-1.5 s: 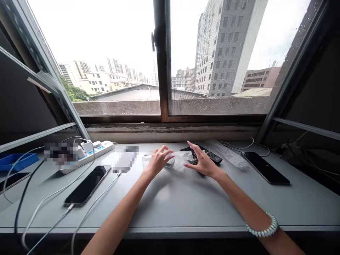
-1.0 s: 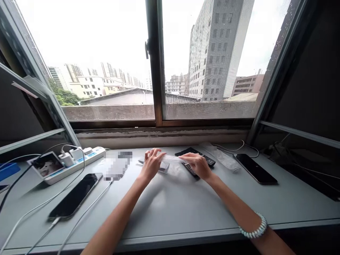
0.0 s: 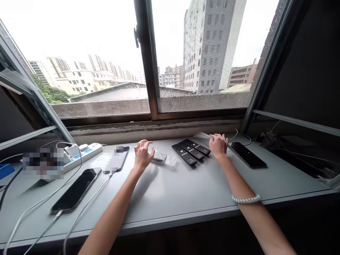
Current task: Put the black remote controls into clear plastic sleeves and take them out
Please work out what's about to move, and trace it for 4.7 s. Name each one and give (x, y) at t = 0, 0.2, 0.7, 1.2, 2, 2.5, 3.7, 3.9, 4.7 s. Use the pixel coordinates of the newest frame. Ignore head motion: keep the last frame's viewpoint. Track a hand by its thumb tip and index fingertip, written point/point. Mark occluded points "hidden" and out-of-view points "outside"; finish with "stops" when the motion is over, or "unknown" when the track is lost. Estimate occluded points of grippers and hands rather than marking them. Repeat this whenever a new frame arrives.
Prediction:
clear plastic sleeve: (208, 139) (207, 140) (211, 137) (211, 134) (210, 142) (215, 149) stops
black remote control: (155, 157) (155, 157) (152, 156) (150, 157) (150, 157) (147, 157) (152, 162) stops
left hand: (153, 148)/(153, 144) (161, 155)/(161, 152) (166, 164)/(164, 155) (165, 162)/(164, 156) (165, 164)/(161, 155) (164, 155)/(158, 151) (172, 159)/(164, 154) (172, 159)/(164, 154) (173, 159)/(168, 154)
right hand: (213, 139)/(208, 136) (212, 143)/(210, 137) (215, 138)/(211, 134) (217, 141)/(211, 137) (210, 146)/(210, 147) (196, 140)/(195, 141) (186, 149)/(190, 150) (183, 152)/(188, 153) (180, 152)/(181, 155)

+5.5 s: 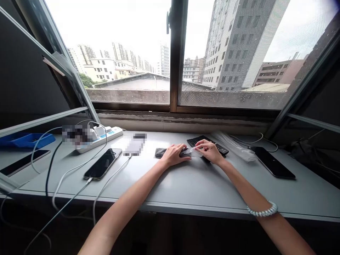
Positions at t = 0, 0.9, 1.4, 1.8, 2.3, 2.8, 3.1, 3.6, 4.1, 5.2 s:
clear plastic sleeve: (178, 152) (177, 147) (178, 148) (178, 145) (172, 139) (168, 143) (162, 136) (175, 148) (179, 153) (174, 137)
black remote control: (173, 152) (170, 148) (172, 148) (174, 145) (185, 138) (197, 141) (197, 138) (194, 147) (194, 150) (193, 153)
left hand: (191, 159)/(187, 150) (189, 151)/(183, 143) (191, 154)/(187, 143) (188, 151)/(184, 141) (178, 144)/(173, 137) (176, 141)/(170, 142) (163, 130)/(162, 137) (179, 144)/(178, 148) (185, 148)/(185, 151) (171, 134)/(173, 139)
right hand: (195, 149)/(195, 151) (194, 147)/(191, 149) (192, 149)/(194, 153) (192, 148)/(194, 151) (203, 137)/(201, 137) (212, 135)/(205, 136) (213, 136)/(207, 134) (199, 146)/(195, 144) (197, 154)/(195, 153) (190, 152)/(203, 141)

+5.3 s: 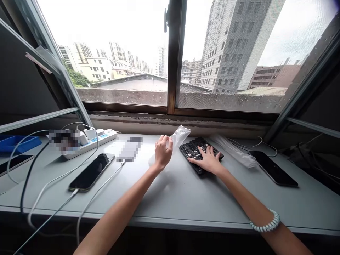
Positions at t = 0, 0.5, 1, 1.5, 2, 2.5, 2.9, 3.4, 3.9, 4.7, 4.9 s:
clear plastic sleeve: (173, 142) (178, 147) (169, 141) (165, 139) (170, 139) (173, 143) (171, 141) (182, 157) (220, 135) (230, 142) (229, 143)
black remote control: (192, 159) (188, 164) (187, 164) (188, 165) (186, 162) (188, 161) (187, 160) (190, 161) stops
black remote control: (199, 155) (192, 158) (191, 158) (192, 157) (188, 155) (188, 154) (188, 154) (189, 153) stops
black remote control: (205, 152) (196, 152) (191, 151) (191, 150) (189, 149) (190, 148) stops
black remote control: (212, 149) (199, 147) (192, 145) (192, 144) (191, 144) (191, 143) stops
left hand: (170, 138)/(171, 145) (177, 143)/(178, 148) (165, 137)/(167, 143) (162, 136)/(165, 142) (166, 136)/(168, 143) (171, 139)/(172, 145) (169, 138)/(169, 144) (188, 157)/(182, 158) (170, 139)/(168, 144) (179, 148)/(180, 147) (179, 149)/(180, 148)
right hand: (189, 159)/(199, 146) (188, 167)/(186, 150) (189, 167)/(186, 151) (190, 168)/(187, 157) (186, 170)/(182, 154) (188, 166)/(185, 151) (188, 166)/(190, 147) (195, 150)/(192, 145) (233, 135)/(234, 134) (232, 144)/(237, 138) (230, 147)/(232, 145)

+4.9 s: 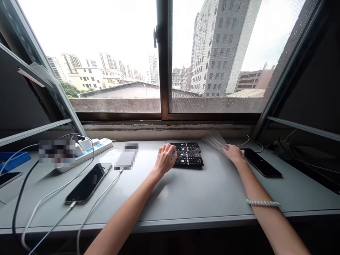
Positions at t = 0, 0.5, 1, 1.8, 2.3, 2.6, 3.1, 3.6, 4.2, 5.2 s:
clear plastic sleeve: (221, 144) (225, 133) (221, 144) (208, 134) (180, 154) (168, 151) (163, 156) (161, 155) (159, 152) (157, 151)
black remote control: (186, 163) (186, 163) (186, 163) (186, 163) (186, 163) (186, 162) (187, 160) (188, 161) (187, 156) (203, 134)
left hand: (175, 152)/(176, 151) (178, 154)/(179, 151) (183, 162)/(182, 152) (187, 161)/(187, 144) (175, 154)/(178, 155) (167, 151)/(170, 151) (170, 154)/(172, 152) (169, 154)/(175, 150) (166, 147)/(171, 144) (173, 149)/(173, 151)
right hand: (222, 147)/(224, 145) (229, 141)/(226, 138) (223, 147)/(222, 141) (211, 140)/(208, 138) (189, 154)/(188, 150) (194, 161)/(195, 158) (189, 162)/(192, 158) (192, 165)/(194, 160) (194, 158)/(191, 153) (205, 138)/(206, 135)

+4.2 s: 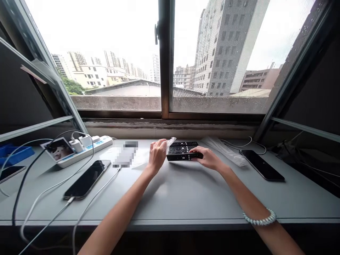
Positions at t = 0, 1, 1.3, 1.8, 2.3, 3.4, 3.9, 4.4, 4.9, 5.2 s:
clear plastic sleeve: (157, 151) (155, 150) (154, 150) (154, 150) (154, 152) (159, 154) (169, 151) (174, 157) (171, 150) (160, 148)
black remote control: (185, 156) (202, 134) (199, 135) (195, 139) (190, 149) (168, 156) (180, 148) (168, 157) (169, 150) (160, 148)
left hand: (165, 146)/(169, 144) (172, 148)/(171, 150) (171, 147)/(172, 146) (173, 148)/(172, 149) (170, 151)/(173, 147) (183, 158)/(183, 146) (174, 154)/(176, 143) (185, 164)/(186, 149) (170, 153)/(179, 147) (160, 152)/(169, 149)
right hand: (193, 159)/(190, 153) (205, 138)/(206, 135) (204, 140)/(205, 134) (204, 143)/(202, 137) (205, 141)/(204, 143) (186, 151)/(179, 151) (199, 141)/(191, 138) (187, 156)/(184, 150) (186, 158)/(182, 154) (192, 151)/(190, 149)

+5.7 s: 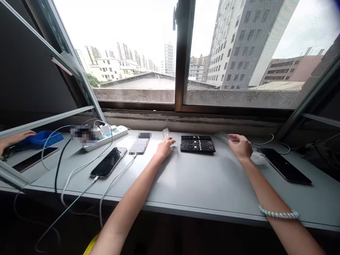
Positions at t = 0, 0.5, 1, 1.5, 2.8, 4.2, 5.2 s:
clear plastic sleeve: hidden (237, 145) (204, 136) (189, 152) (184, 144) (168, 135) (155, 129)
black remote control: (198, 148) (198, 148) (198, 148) (198, 148) (199, 150) (203, 142) (215, 141)
left hand: (170, 147)/(176, 143) (168, 144)/(172, 144) (177, 135)/(176, 135) (173, 142)/(172, 139) (178, 145)/(184, 142) (170, 134)/(171, 136) (172, 130)/(173, 135)
right hand: (230, 140)/(229, 136) (238, 146)/(239, 144) (214, 140)/(212, 139) (200, 153)/(197, 154) (209, 146)/(209, 145) (214, 135)/(214, 140) (225, 135)/(225, 140)

